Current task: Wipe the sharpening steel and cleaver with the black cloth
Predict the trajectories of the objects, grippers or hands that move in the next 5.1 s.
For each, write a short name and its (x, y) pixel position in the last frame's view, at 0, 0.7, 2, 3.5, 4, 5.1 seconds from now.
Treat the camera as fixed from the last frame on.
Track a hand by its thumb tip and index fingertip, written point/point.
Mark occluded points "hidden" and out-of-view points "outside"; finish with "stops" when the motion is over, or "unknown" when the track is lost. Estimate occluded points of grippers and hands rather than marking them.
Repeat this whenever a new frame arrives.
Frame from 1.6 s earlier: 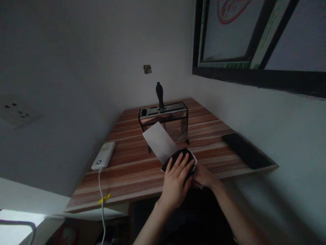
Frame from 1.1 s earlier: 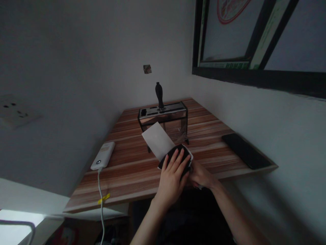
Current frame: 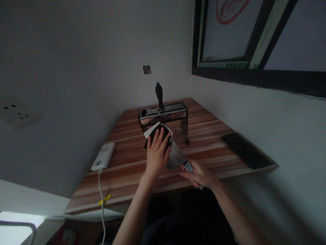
black cloth: (158, 138) (179, 164) (152, 131) (164, 148) (150, 130) (177, 164)
left hand: (167, 146)/(169, 133) (186, 178)/(193, 163) (161, 137)/(162, 125) (172, 159)/(176, 145) (159, 137)/(160, 125) (184, 178)/(192, 164)
right hand: (180, 174)/(184, 171) (185, 176)/(177, 164) (179, 175)/(183, 172) (180, 176)/(182, 172) (180, 175)/(184, 172) (185, 176)/(178, 166)

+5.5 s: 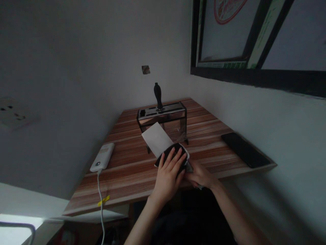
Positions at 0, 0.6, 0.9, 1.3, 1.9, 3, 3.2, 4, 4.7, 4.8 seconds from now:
black cloth: (172, 157) (149, 130) (150, 130) (166, 149) (176, 163) (152, 133) (158, 141) (155, 137) (151, 133) (150, 131)
left hand: (180, 170)/(186, 155) (159, 137)/(160, 125) (159, 138)/(160, 125) (175, 160)/(179, 146) (184, 176)/(191, 161) (161, 141)/(162, 128) (168, 150)/(170, 137) unknown
right hand: (180, 175)/(178, 168) (179, 174)/(183, 172) (179, 175)/(184, 172) (179, 175)/(181, 170) (181, 177)/(176, 166) (178, 175)/(183, 172) (179, 174)/(183, 171) (182, 176)/(176, 166) (179, 175)/(184, 172) (179, 174)/(184, 172)

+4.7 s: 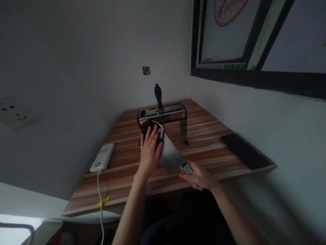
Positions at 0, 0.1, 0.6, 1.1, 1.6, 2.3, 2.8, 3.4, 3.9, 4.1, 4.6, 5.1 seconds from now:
black cloth: (151, 134) (150, 132) (157, 141) (177, 165) (174, 162) (151, 132) (155, 138) (177, 166) (170, 155) (162, 145) (150, 130) (165, 149)
left hand: (160, 142)/(162, 130) (158, 140)/(159, 128) (167, 150)/(169, 137) (184, 178)/(190, 163) (181, 175)/(188, 160) (160, 139)/(162, 127) (165, 146)/(167, 133) (184, 179)/(191, 164) (177, 167)/(182, 153) (170, 154)/(174, 142) (160, 137)/(162, 126) (173, 160)/(177, 146)
right hand: (179, 175)/(184, 173) (179, 175)/(184, 173) (179, 175)/(183, 172) (182, 177)/(178, 169) (181, 176)/(177, 168) (179, 175)/(183, 173) (179, 175)/(184, 172) (182, 179)/(177, 169) (179, 176)/(178, 168) (179, 176)/(183, 172) (179, 176)/(184, 173) (179, 175)/(182, 171)

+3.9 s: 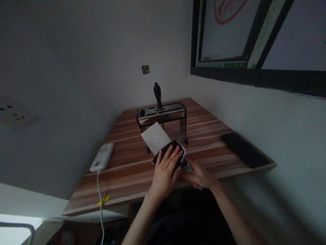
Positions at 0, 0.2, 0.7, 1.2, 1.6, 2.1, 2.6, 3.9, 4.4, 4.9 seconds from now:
black cloth: (170, 154) (162, 144) (150, 129) (164, 148) (177, 165) (168, 153) (148, 130) (175, 163) (157, 137) (153, 132)
left hand: (177, 166)/(182, 152) (169, 153)/(174, 141) (159, 137)/(161, 125) (173, 159)/(177, 145) (185, 179)/(191, 165) (176, 165)/(181, 151) (157, 138)/(159, 126) (181, 177)/(189, 162) (166, 147)/(170, 133) (163, 140)/(165, 127)
right hand: (179, 175)/(178, 168) (179, 175)/(183, 171) (179, 175)/(184, 172) (179, 174)/(182, 170) (183, 177)/(177, 167) (179, 175)/(180, 169) (179, 175)/(184, 172) (182, 176)/(176, 165) (179, 174)/(183, 172) (179, 174)/(183, 172)

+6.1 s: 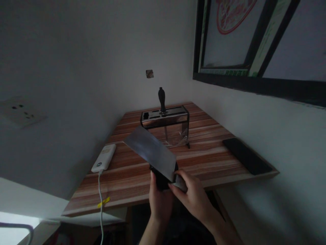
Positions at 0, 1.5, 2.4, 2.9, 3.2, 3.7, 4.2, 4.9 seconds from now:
steel cleaver: (158, 158) (167, 143) (162, 148) (164, 154) (165, 155) (166, 154) (165, 155) (167, 152)
black cloth: (163, 178) (177, 159) (176, 161) (156, 149) (149, 143) (149, 142) (148, 144) (171, 156)
left hand: (154, 172)/(164, 165) (178, 170)/(187, 156) (182, 175)/(190, 158) (165, 158)/(168, 141) (160, 150)/(160, 134) (159, 148)/(160, 133) (158, 149)/(159, 135) (179, 164)/(182, 150)
right hand: (171, 183)/(171, 176) (175, 170)/(172, 155) (179, 176)/(170, 159) (172, 182)/(170, 171) (174, 184)/(174, 177) (175, 188)/(174, 175) (180, 192)/(178, 181) (180, 188)/(178, 180)

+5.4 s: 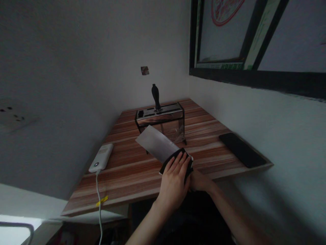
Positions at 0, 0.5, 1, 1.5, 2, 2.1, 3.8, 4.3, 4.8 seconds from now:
black cloth: (177, 163) (150, 142) (145, 140) (173, 160) (173, 161) (168, 156) (176, 163) (163, 151) (143, 139)
left hand: (188, 173)/(191, 158) (160, 147)/(161, 134) (154, 145)/(155, 131) (183, 168)/(188, 155) (183, 169)/(187, 154) (178, 163)/(181, 149) (188, 171)/(190, 157) (174, 157)/(176, 145) (153, 141)/(154, 130)
right hand: (187, 185)/(179, 185) (174, 187)/(173, 176) (174, 188)/(173, 177) (183, 186)/(178, 183) unknown

